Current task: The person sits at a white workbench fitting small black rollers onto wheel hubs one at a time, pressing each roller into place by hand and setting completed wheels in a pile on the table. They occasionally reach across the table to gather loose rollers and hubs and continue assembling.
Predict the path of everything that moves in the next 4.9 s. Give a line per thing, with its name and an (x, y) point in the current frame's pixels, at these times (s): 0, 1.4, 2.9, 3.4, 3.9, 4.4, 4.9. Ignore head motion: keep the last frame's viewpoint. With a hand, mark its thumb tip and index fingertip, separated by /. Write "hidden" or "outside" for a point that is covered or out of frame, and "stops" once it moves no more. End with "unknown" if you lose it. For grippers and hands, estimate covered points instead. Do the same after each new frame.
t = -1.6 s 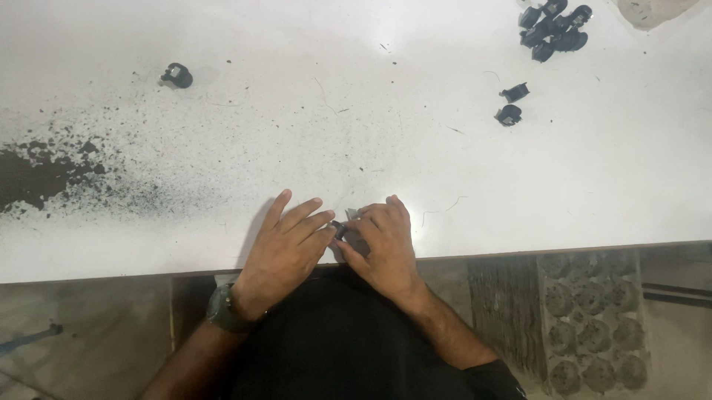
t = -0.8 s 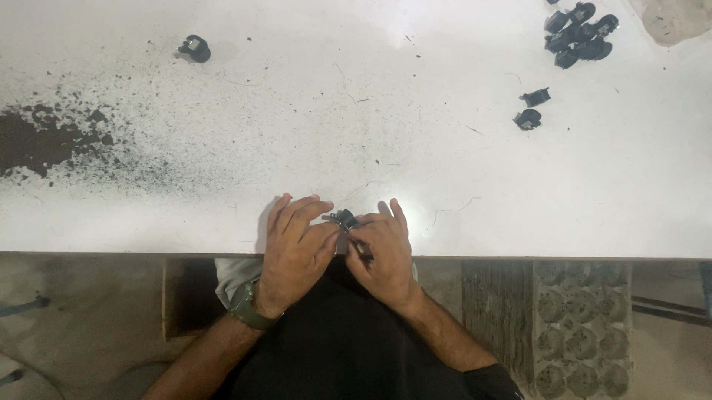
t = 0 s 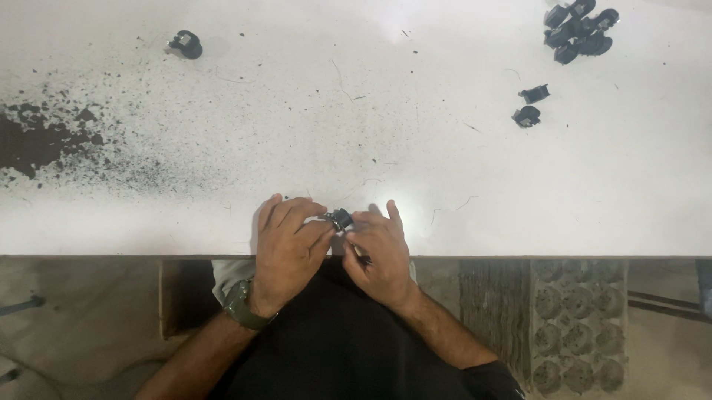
small black plastic wheel part: (340, 219) (341, 217) (344, 227) (439, 154) (535, 115) stops
small black plastic wheel part: (186, 44) (186, 44) (186, 44) (186, 44) (192, 39) (351, 224) (350, 225)
small metal blade tool with taped grip: (359, 254) (361, 201) (359, 258) (469, 183) (437, 188) (368, 201) (373, 208)
left hand: (330, 233)/(329, 226) (328, 222)/(326, 215) (331, 236)/(324, 237) (282, 176)/(275, 163) (213, 29)/(195, 34) (347, 247)/(348, 224) (340, 242)/(339, 229)
right hand: (348, 244)/(350, 237) (344, 235)/(355, 210) (346, 246)/(349, 237) (468, 184)/(471, 182) (439, 195)/(446, 184) (360, 242)/(362, 210) (350, 244)/(366, 218)

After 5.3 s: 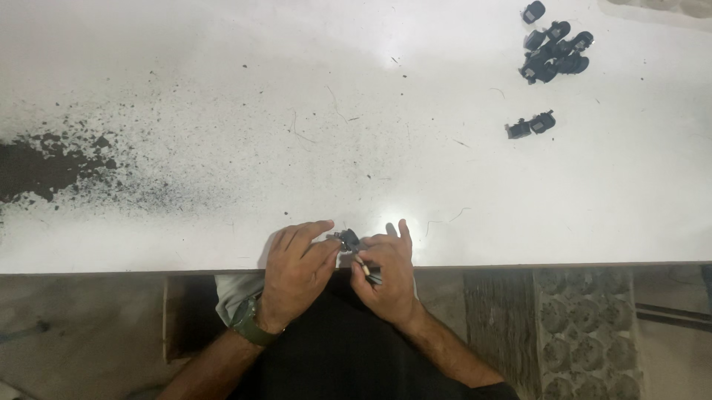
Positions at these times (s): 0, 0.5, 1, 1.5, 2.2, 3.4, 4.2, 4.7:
small black plastic wheel part: (348, 239) (347, 239) (346, 237) (344, 239) (340, 239) (342, 244) (342, 243) (416, 189)
small metal blade tool with taped grip: (367, 271) (362, 269) (361, 270) (356, 279) hidden (361, 227) (358, 274) (423, 201)
left hand: (336, 253)/(335, 243) (336, 253)/(335, 242) (339, 253)/(338, 245) (332, 248)/(331, 240) (325, 246)/(324, 229) (331, 243)/(328, 236) (331, 252)/(324, 250) (308, 232)/(308, 232)
right hand: (357, 264)/(363, 255) (349, 260)/(354, 253) (348, 259)/(351, 252) (347, 265)/(350, 261) (349, 255)/(346, 250) (345, 260)/(351, 239) (345, 263)/(348, 256) (422, 207)/(427, 203)

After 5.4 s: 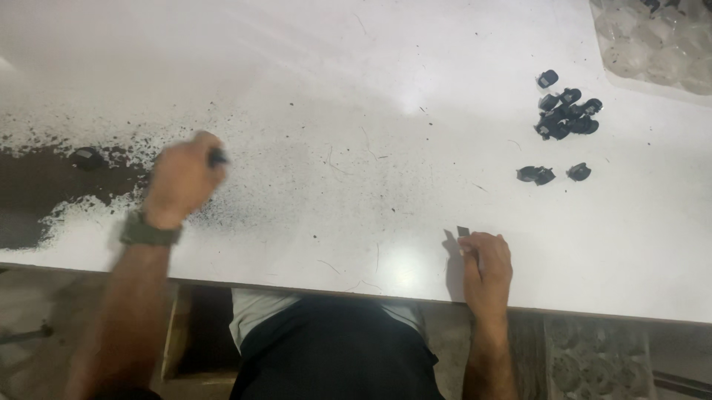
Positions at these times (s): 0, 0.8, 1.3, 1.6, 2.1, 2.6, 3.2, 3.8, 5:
small black plastic wheel part: (217, 157) (368, 259) (363, 257) (363, 256) (365, 254) (365, 254) (367, 255) (360, 254) (364, 262)
small metal blade tool with taped grip: (464, 236) (380, 250) (389, 294) (379, 289) (377, 289) (376, 288) (378, 289) (372, 291) (375, 246)
left hand: (229, 157)/(223, 142) (345, 267)/(361, 253) (353, 274)/(351, 266) (351, 273)/(351, 266) (357, 270)/(355, 265) (355, 270)/(353, 265) (354, 266)/(351, 260) stops
right hand: (470, 248)/(464, 242) (365, 276)/(375, 256) (372, 278)/(376, 269) (367, 279)/(370, 272) (366, 279)/(369, 271) (364, 280)/(370, 272) (366, 278)/(370, 272) (363, 279)/(365, 273) (359, 279)/(365, 258)

